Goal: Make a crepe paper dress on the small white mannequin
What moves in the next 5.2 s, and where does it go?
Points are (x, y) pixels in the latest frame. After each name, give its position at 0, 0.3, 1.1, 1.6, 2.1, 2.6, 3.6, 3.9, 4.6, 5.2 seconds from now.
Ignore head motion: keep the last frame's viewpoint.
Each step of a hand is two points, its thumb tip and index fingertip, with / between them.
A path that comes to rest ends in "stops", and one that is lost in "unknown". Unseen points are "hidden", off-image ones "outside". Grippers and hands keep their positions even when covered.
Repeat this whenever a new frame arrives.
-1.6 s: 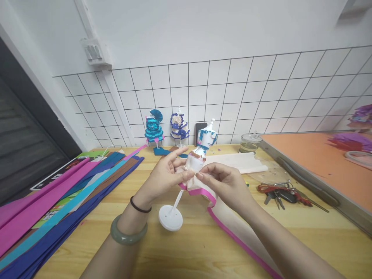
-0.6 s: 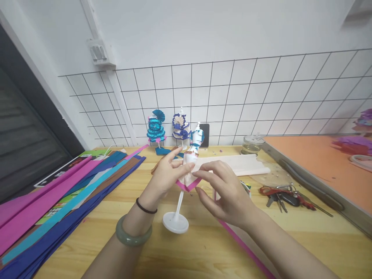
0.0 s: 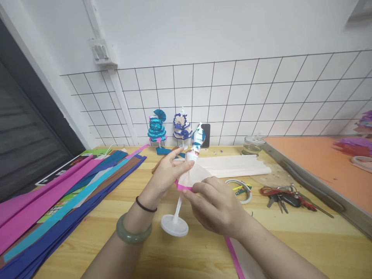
small white mannequin on a stand: (191, 158) (195, 165) (199, 165) (198, 164) (197, 163) (198, 164) (199, 165) (191, 158) (190, 157) (194, 170)
cream crepe paper strip with pink edge: (201, 175) (216, 210) (223, 215) (224, 216) (224, 215) (226, 217) (228, 217) (227, 225) (225, 238) (207, 210)
left hand: (194, 161)/(186, 147) (195, 170)/(189, 146) (199, 172)/(192, 145) (200, 174)/(188, 145) (198, 173)/(187, 143) (199, 175)/(188, 144) (202, 173)/(189, 147) (196, 163)/(179, 144) (193, 164)/(179, 143) (195, 176)/(192, 148)
right hand: (196, 198)/(186, 194) (203, 174)/(200, 171) (201, 176)/(203, 182) (203, 173)/(207, 180) (205, 178)/(201, 181) (204, 177)/(202, 179) (203, 174)/(205, 177) (201, 189)/(197, 174) (197, 194)/(189, 188) (200, 182)/(186, 174)

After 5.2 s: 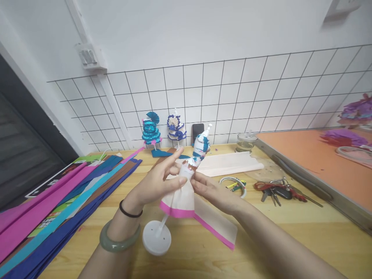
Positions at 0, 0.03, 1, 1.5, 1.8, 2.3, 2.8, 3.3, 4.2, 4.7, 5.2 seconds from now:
cream crepe paper strip with pink edge: (201, 209) (201, 209) (202, 207) (218, 222) (219, 223) (221, 220) (220, 218) (220, 218) (220, 216) (223, 215) (224, 215)
left hand: (187, 177)/(184, 149) (187, 177)/(185, 149) (185, 177)/(184, 149) (188, 177)/(185, 149) (188, 176)/(184, 149) (193, 181)/(188, 150) (191, 173)/(187, 151) (190, 177)/(185, 151) (189, 171)/(175, 145) (191, 173)/(178, 145) (192, 174)/(179, 146)
right hand: (192, 183)/(179, 176) (193, 183)/(179, 177) (193, 184)/(197, 192) (187, 188)/(191, 195) (190, 183)/(190, 193) (192, 179)/(193, 187) (192, 178)/(190, 184) (193, 177)/(191, 186) (195, 178)/(192, 180) (195, 175)/(194, 178) (196, 176)/(197, 177)

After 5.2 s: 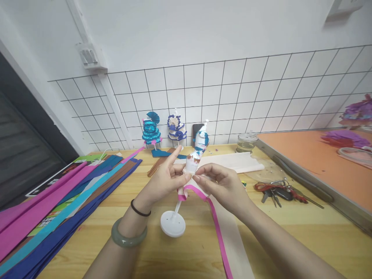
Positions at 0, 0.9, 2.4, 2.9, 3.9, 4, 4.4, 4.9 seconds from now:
small white mannequin on a stand: (191, 166) (192, 168) (188, 163) (184, 162) (188, 166) (188, 166) (187, 166) (191, 168)
cream crepe paper strip with pink edge: (223, 216) (223, 217) (225, 231) (190, 178) (213, 205) (214, 206) (224, 214) (224, 215)
left hand: (192, 175)/(179, 146) (192, 178)/(195, 156) (194, 169)/(195, 164) (191, 165)/(194, 163) (189, 172)/(198, 160) (189, 172)/(197, 159) (188, 171)/(196, 160) (196, 177)/(199, 157)
right hand: (195, 177)/(197, 178) (195, 177)/(198, 178) (194, 189)/(188, 176) (190, 199)/(182, 199) (193, 177)/(196, 179) (193, 177)/(197, 182) (191, 181)/(198, 182) (193, 176)/(198, 181)

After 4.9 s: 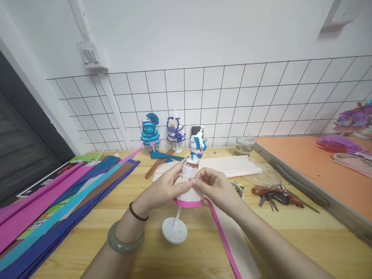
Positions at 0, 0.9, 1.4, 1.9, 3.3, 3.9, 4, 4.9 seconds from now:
small white mannequin on a stand: (189, 170) (188, 169) (190, 170) (190, 171) (184, 165) (182, 164) (181, 165) (194, 178)
cream crepe paper strip with pink edge: (222, 219) (227, 218) (227, 218) (227, 219) (193, 178) (184, 182) (209, 208) (215, 210)
left hand: (195, 180)/(198, 160) (190, 177)/(190, 155) (191, 177)/(194, 159) (191, 178)/(194, 160) (188, 167)/(194, 163) (185, 167)/(191, 157) (185, 168)/(190, 155) (194, 184)/(197, 162)
right hand: (191, 179)/(197, 184) (195, 181)/(194, 186) (194, 178)/(194, 182) (194, 177)/(195, 182) (189, 200)/(182, 203) (193, 200)/(182, 196) (199, 184)/(194, 177) (199, 169)/(194, 173)

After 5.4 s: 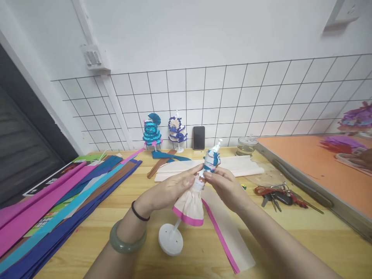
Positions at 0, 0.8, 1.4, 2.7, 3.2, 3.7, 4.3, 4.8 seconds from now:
small white mannequin on a stand: (199, 182) (218, 159) (210, 162) (200, 171) (192, 166) stops
cream crepe paper strip with pink edge: (216, 208) (222, 201) (223, 204) (224, 210) (234, 213) (239, 228) stops
left hand: (195, 178)/(204, 164) (203, 173)/(189, 159) (199, 171)/(186, 156) (200, 179)/(193, 162) (192, 171)/(183, 161) (190, 170)/(179, 173) (190, 170)/(193, 167) (192, 171)/(194, 167)
right hand: (204, 172)/(201, 178) (228, 150)/(225, 152) (220, 155)/(217, 156) (207, 162)/(199, 163) (199, 176)/(198, 177) (197, 177)/(198, 185) (198, 176)/(195, 177) (198, 175)/(200, 181)

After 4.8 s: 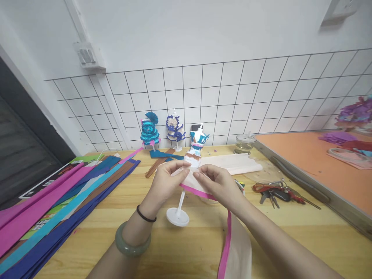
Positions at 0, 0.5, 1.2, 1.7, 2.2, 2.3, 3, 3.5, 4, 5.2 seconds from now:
cream crepe paper strip with pink edge: (237, 225) (231, 221) (234, 224) (237, 227) (242, 233) (241, 231) (239, 229) (238, 230) (226, 233) (224, 220)
left hand: (190, 170)/(191, 166) (191, 169)/(183, 168) (190, 167)/(183, 166) (191, 169)/(185, 167) (191, 168)/(183, 166) (192, 168)/(184, 166) (195, 169)/(187, 166) (196, 170)/(186, 164) (189, 165)/(180, 159) (190, 165)/(182, 157)
right hand: (196, 173)/(197, 179) (195, 173)/(199, 180) (196, 175)/(195, 180) (197, 175)/(192, 177) (198, 175)/(190, 175) (197, 174)/(192, 176) (199, 172)/(201, 175) (199, 173)/(202, 176) (194, 186)/(185, 181) (192, 173)/(195, 176)

